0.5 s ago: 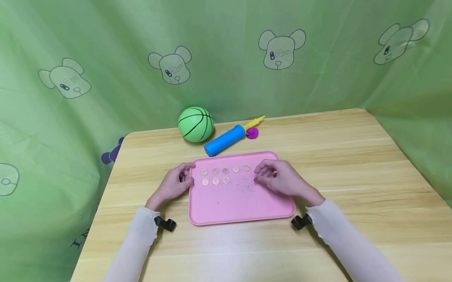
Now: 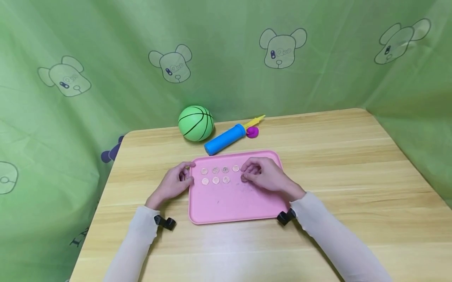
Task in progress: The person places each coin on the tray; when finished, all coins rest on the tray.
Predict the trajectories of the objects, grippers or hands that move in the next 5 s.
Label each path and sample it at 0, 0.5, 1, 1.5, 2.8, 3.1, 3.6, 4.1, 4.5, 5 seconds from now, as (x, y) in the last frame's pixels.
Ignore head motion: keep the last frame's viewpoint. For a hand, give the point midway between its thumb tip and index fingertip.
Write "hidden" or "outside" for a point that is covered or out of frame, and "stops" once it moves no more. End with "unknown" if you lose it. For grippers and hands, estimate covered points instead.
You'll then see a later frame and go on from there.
small metal coin: hidden hidden hidden hidden hidden (304, 196) (303, 196) (302, 192) (287, 182) (267, 178)
right hand: (254, 174) (248, 174) (247, 170) (252, 167) (304, 183) (309, 193) (308, 192) (308, 188) (296, 176) (277, 173)

